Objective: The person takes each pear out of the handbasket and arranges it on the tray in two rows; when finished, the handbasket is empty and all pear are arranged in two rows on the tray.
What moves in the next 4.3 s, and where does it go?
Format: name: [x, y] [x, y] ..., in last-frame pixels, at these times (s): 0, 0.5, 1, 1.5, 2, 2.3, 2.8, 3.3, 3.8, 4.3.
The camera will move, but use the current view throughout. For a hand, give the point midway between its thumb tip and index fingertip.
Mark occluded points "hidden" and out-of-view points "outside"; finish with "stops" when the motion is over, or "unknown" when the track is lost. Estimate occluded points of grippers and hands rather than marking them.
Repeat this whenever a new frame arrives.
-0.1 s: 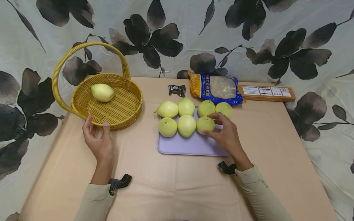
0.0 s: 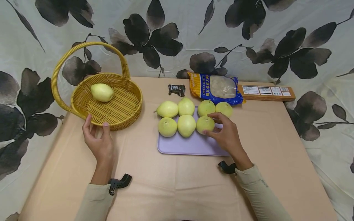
pale yellow-green pear: [102, 93] [102, 93] [102, 93] [102, 93] [102, 93] [100, 92] [100, 104] [106, 104] [139, 111] [189, 123]
right hand: [205, 124] [186, 110] [134, 98] [100, 92] [95, 90] [94, 93] [95, 105] [100, 104] [134, 112] [187, 124]

